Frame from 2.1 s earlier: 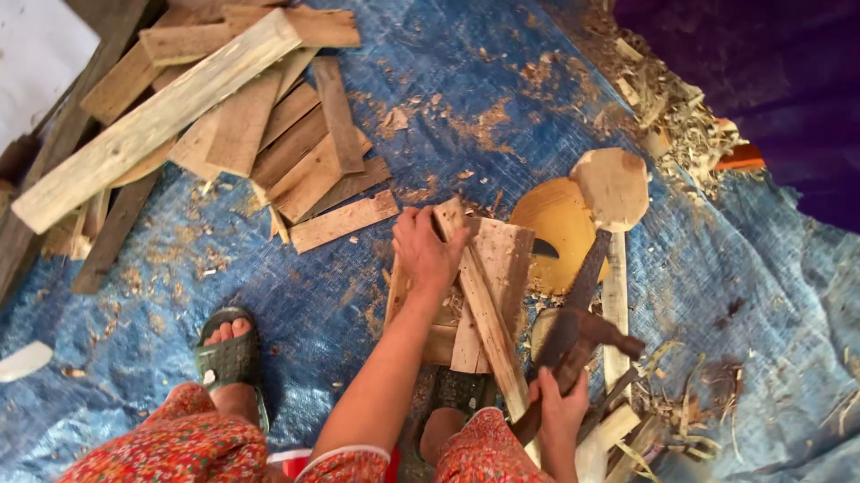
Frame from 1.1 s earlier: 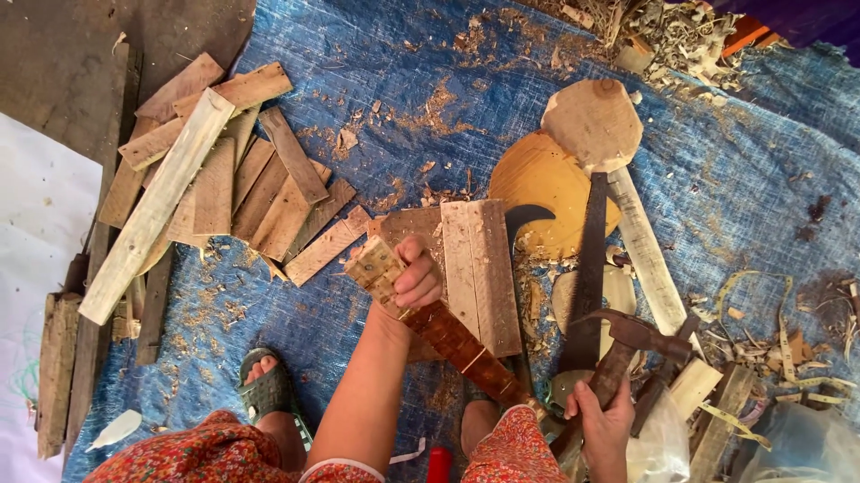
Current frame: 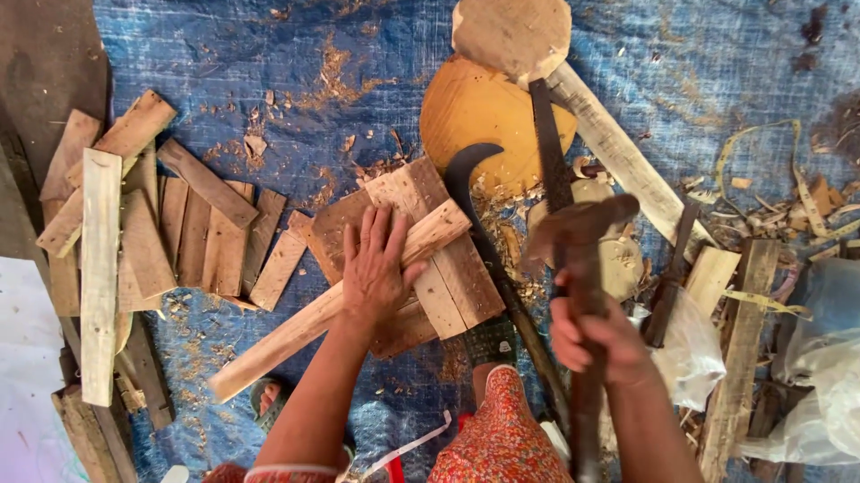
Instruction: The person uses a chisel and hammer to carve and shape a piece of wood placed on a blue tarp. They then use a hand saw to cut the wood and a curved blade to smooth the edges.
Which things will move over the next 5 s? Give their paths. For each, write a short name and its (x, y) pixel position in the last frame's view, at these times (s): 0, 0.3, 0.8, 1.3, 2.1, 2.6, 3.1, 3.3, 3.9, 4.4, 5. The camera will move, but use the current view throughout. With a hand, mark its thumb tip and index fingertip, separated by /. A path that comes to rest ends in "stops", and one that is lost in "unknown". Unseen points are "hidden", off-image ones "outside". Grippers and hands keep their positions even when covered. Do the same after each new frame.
long-handled claw hammer: (586, 315) (541, 306) (510, 293) (560, 275) (568, 261) (591, 222) (566, 237) (549, 262) (557, 323) (542, 308) (539, 313)
long wooden slat with one red-brown face: (341, 302) (337, 304) (336, 308) (333, 307) (333, 305) (335, 307) (332, 307) (331, 308) (327, 299) (329, 314) (328, 306)
left hand: (430, 265)/(404, 214) (433, 255)/(414, 211) (435, 260)/(415, 215) (431, 262)/(398, 213) (425, 259)/(392, 213) (424, 260)/(391, 213) (424, 258)/(392, 212) (424, 260)/(394, 214) (461, 267)/(449, 219) (465, 251)/(443, 209) (464, 253)/(443, 209)
right hand: (576, 318)/(561, 279) (521, 285)/(523, 252) (480, 277)/(480, 246) (532, 252)/(533, 220) (547, 245)/(561, 187) (564, 203)/(570, 169) (528, 222)/(521, 207) (516, 248)/(513, 203) (533, 307)/(536, 283) (505, 299)/(516, 259) (492, 311)/(503, 266)

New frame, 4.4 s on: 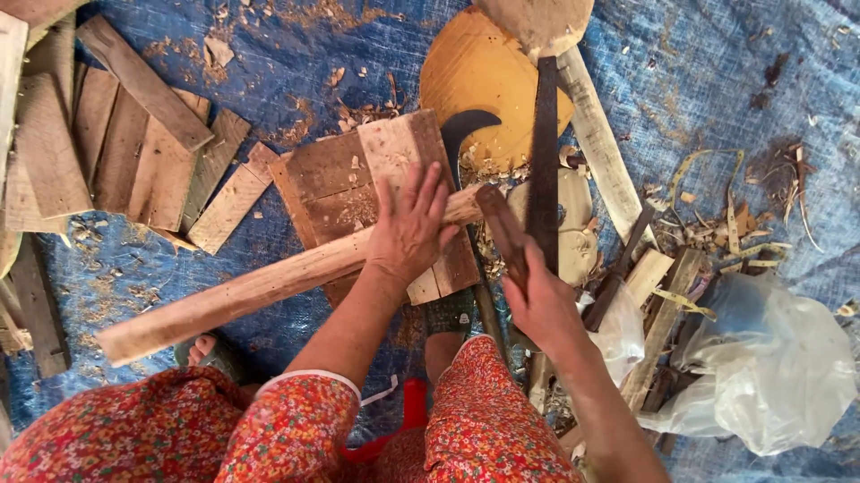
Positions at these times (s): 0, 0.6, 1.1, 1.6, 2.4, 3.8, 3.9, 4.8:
long-handled claw hammer: (537, 298) (542, 303) (562, 310) (581, 305) (534, 296) (580, 341) (579, 339) (567, 314)
long wooden slat with one red-brown face: (302, 274) (302, 264) (298, 261) (295, 261) (282, 263) (345, 266) (347, 275) (328, 285)
left hand: (461, 228)/(445, 181) (459, 230)/(447, 181) (456, 227)/(447, 179) (455, 225)/(446, 177) (457, 223)/(448, 177) (472, 233)/(447, 231) (468, 233)/(456, 238) (463, 234)/(447, 187)
right hand: (503, 284)/(517, 246) (496, 295)/(510, 251) (522, 296)/(534, 266) (545, 292)/(557, 246) (496, 279)/(511, 223) (566, 335)/(576, 292) (565, 334)/(575, 291) (534, 295)/(563, 245)

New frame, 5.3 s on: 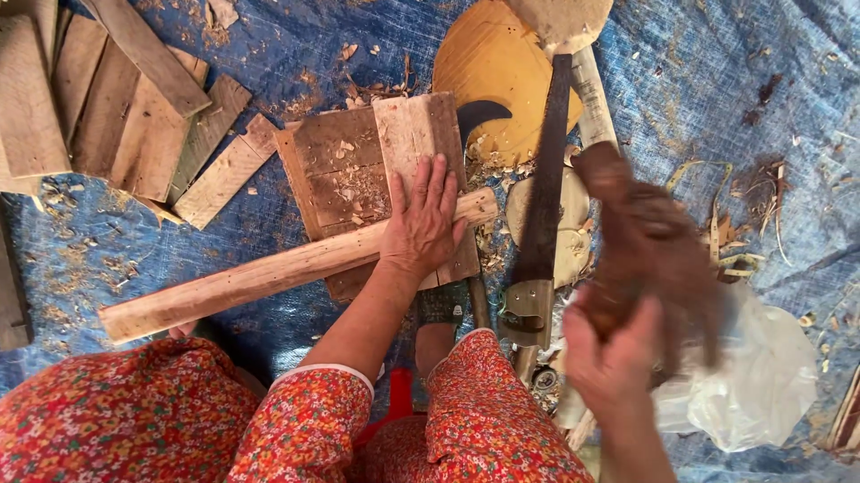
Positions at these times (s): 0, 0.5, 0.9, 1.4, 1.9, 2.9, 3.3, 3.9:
long-handled claw hammer: (605, 322) (640, 336) (622, 313) (627, 302) (594, 313) (614, 340) (564, 332) (540, 303)
long wooden slat with one red-brown face: (302, 264) (297, 254) (291, 252) (290, 245) (289, 245) (322, 221) (301, 228) (269, 225)
left hand: (465, 225)/(452, 173) (467, 215)/(457, 168) (466, 215)/(457, 166) (466, 211)/(456, 161) (465, 211)/(455, 163) (463, 201)/(451, 196) (460, 203)/(456, 161) (449, 202)/(447, 161)
right hand: (562, 311)/(603, 285) (601, 322)/(710, 313) (601, 309)/(678, 276) (606, 301)/(684, 255) (570, 303)/(612, 238) (616, 346)/(619, 295) (554, 324)/(541, 285) (514, 267)/(500, 241)

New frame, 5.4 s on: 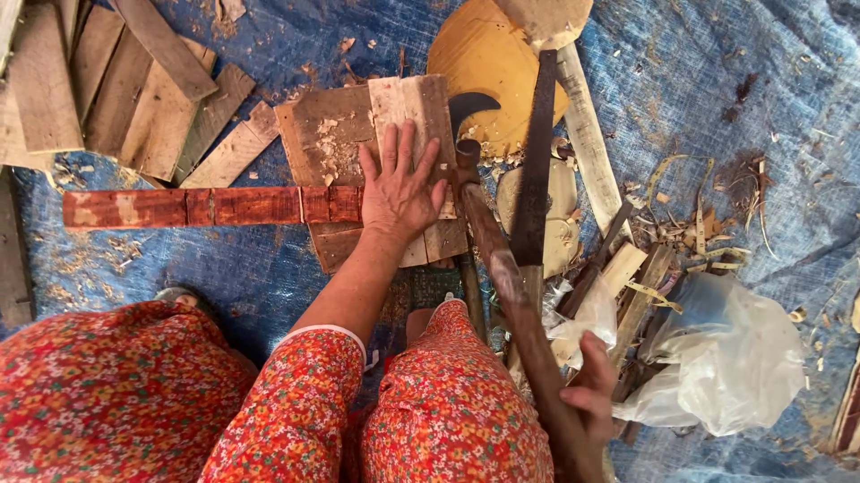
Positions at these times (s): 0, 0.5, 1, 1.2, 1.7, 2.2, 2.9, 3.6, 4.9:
long-handled claw hammer: (517, 302) (563, 291) (568, 317) (558, 317) (576, 308) (595, 250) (567, 222) (547, 274) (531, 269)
long wooden slat with one red-brown face: (266, 207) (279, 212) (306, 244) (293, 239) (290, 226) (284, 221) (310, 233) (305, 244) (319, 260)
small wooden plank stool: (372, 169) (372, 169) (375, 141) (376, 131) (374, 22) stops
left hand: (443, 184)/(437, 139) (447, 205)/(432, 205) (331, 129)/(313, 139) (331, 103)/(319, 115) (372, 107)/(375, 102) (420, 212)/(400, 208) (408, 246)/(393, 204) (404, 235)/(394, 203) (507, 250)/(511, 241)
right hand: (547, 395)/(558, 393) (630, 402)/(654, 406) (640, 402)/(672, 431) (649, 393)/(650, 407) (600, 346)/(615, 350) (628, 283)/(651, 272) (592, 253)/(609, 241) (578, 322)/(587, 318) (688, 411)/(688, 373)

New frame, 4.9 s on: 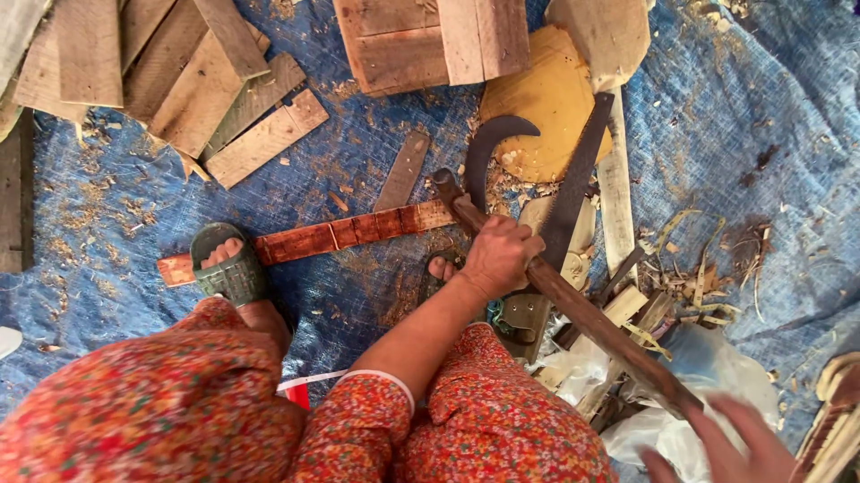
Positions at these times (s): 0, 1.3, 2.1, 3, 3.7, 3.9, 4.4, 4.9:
long-handled claw hammer: (551, 284) (565, 260) (559, 251) (531, 327) (543, 328) (572, 331) (615, 356) (604, 353)
long wooden slat with one red-brown face: (322, 237) (322, 237) (322, 237) (322, 237) (339, 223) (332, 203) (344, 201) (364, 219)
left hand: (529, 261)/(536, 253) (499, 233)/(522, 219) (430, 163)/(422, 143) (567, 174)/(555, 176) (392, 239)/(391, 197) (392, 220)/(393, 182) (419, 184)/(437, 176) (471, 243)/(480, 190)
right hand: (688, 449)/(694, 412) (775, 379)/(799, 319) (554, 286)/(536, 259) (523, 361)/(527, 339) (528, 361)/(534, 340) (552, 371)/(554, 358) (594, 369)/(590, 363) (589, 364)/(582, 356)

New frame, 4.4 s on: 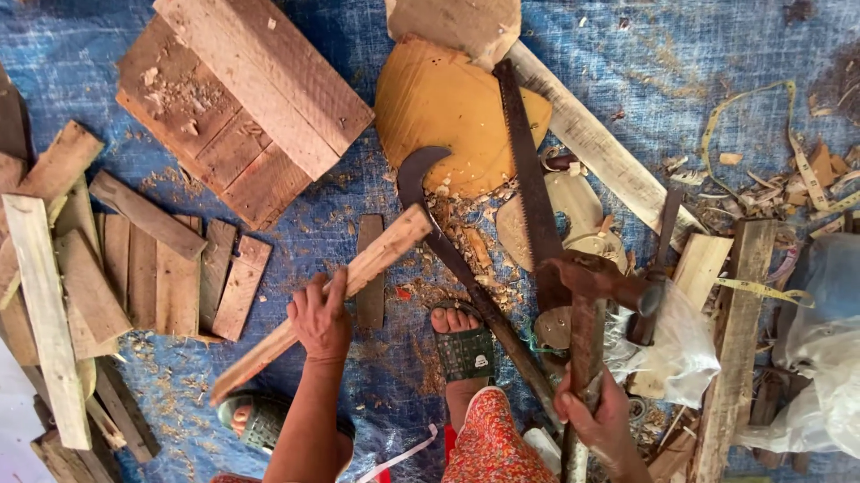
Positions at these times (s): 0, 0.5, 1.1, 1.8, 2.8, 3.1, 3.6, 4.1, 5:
long-handled claw hammer: (586, 369) (579, 367) (530, 336) (501, 306) (561, 350) (534, 341) (448, 277) (438, 267) (527, 325)
long wooden slat with one red-brown face: (322, 303) (348, 307) (336, 315) (325, 299) (335, 272) (371, 315) (380, 321) (385, 320) (369, 319)
left hand: (334, 282)/(343, 269) (415, 302)/(398, 252) (447, 283)/(424, 267) (397, 251)/(389, 243) (337, 168)/(314, 162) (365, 248)/(348, 237) (380, 266)/(358, 241) (380, 265)/(361, 245) (376, 263)/(362, 249)
right hand: (563, 394)/(561, 386) (559, 389)/(559, 377) (503, 339)/(516, 316) (474, 307)/(482, 279) (540, 348)/(552, 334) (510, 345)/(528, 334) (417, 278)/(433, 246) (413, 269)/(423, 242) (514, 318)/(527, 286)

